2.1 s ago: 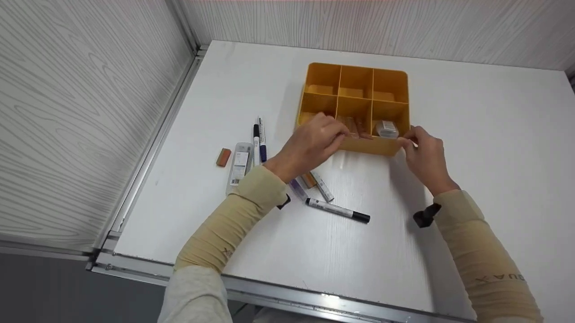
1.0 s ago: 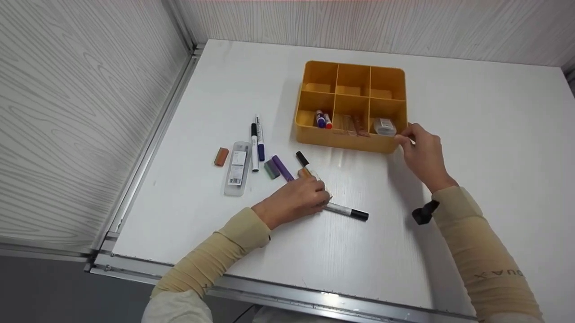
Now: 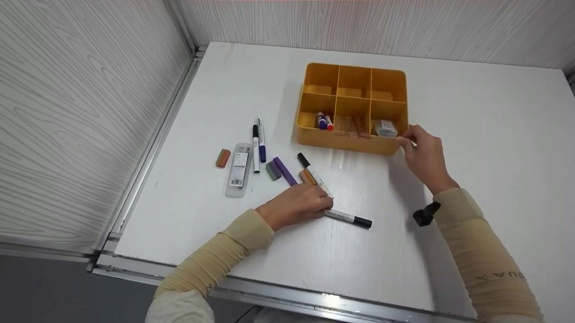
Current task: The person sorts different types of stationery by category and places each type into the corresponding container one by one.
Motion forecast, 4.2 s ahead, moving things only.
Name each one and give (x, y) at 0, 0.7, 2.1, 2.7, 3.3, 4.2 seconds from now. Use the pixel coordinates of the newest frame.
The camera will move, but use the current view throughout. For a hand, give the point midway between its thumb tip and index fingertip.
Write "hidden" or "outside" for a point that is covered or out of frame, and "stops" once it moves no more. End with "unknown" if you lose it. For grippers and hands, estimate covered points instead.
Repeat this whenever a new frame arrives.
black-capped marker: (339, 215) (351, 183) (308, 111) (315, 115) (317, 115) (316, 121)
left hand: (323, 205) (328, 182) (301, 124) (309, 123) (316, 121) (324, 122)

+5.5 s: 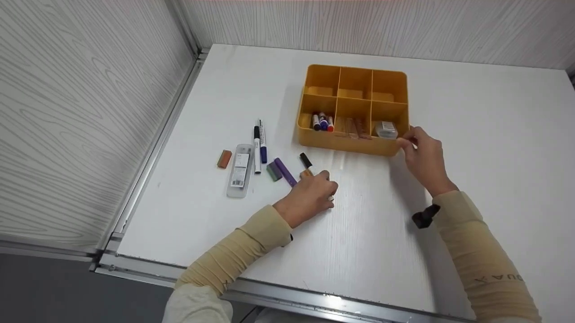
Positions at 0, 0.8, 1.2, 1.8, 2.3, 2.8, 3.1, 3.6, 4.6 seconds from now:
black-capped marker: (314, 172) (323, 174) (330, 174) (326, 166) (320, 144) (318, 119) (308, 110) (306, 115) (310, 120)
left hand: (329, 195) (329, 196) (332, 199) (329, 193) (317, 168) (305, 133) (298, 123) (299, 122) (309, 116)

